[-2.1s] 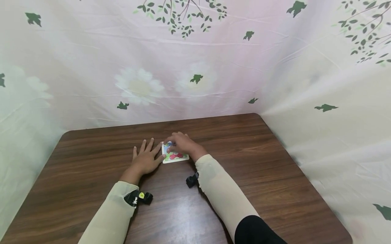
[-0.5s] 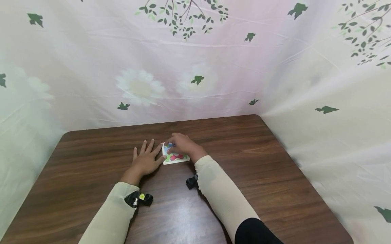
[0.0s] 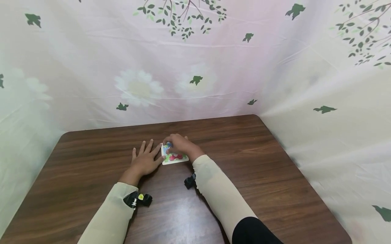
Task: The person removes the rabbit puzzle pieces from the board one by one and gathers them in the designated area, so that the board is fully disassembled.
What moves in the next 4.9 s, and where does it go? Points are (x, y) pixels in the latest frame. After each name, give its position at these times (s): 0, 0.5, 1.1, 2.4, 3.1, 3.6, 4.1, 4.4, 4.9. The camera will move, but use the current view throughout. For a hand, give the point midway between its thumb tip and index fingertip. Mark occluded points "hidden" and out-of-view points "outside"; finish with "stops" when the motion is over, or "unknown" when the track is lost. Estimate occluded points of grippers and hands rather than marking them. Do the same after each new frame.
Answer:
blue-green corner puzzle piece: (167, 146) (167, 146) (166, 146) (173, 144) (181, 143) (189, 142) (194, 142) stops
right hand: (166, 149) (166, 149) (167, 147) (177, 145) (185, 143) (193, 142) (197, 142) stops

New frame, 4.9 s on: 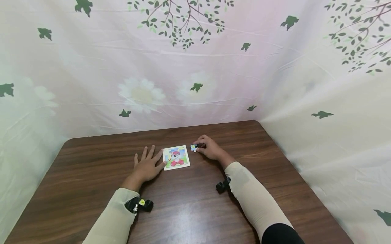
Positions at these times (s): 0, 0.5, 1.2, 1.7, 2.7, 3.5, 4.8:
right hand: (197, 148) (197, 148) (194, 146) (182, 147) (172, 154) stops

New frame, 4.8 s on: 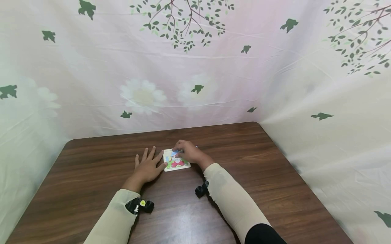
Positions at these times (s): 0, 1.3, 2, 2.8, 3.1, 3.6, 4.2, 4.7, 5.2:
blue and red edge puzzle piece: (178, 152) (182, 152) (199, 146) (203, 147) stops
right hand: (175, 155) (184, 153) (201, 147) (206, 148) (206, 148) (203, 147) (197, 147) (189, 149) (182, 153)

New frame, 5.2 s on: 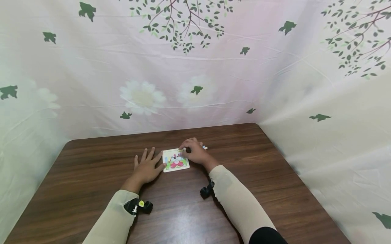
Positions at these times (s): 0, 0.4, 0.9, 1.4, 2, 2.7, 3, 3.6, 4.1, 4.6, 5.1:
blue and yellow corner puzzle piece: (183, 152) (182, 153) (182, 153) (183, 153) (182, 152) (186, 149) (193, 147) (207, 146) (210, 147) stops
right hand: (181, 153) (181, 156) (180, 156) (180, 156) (181, 152) (189, 149) (195, 147) (210, 146) stops

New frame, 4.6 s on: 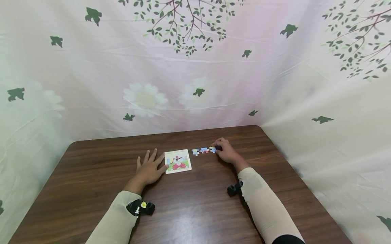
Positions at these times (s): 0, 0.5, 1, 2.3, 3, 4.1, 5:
right hand: (217, 149) (214, 148) (203, 149) (174, 163) stops

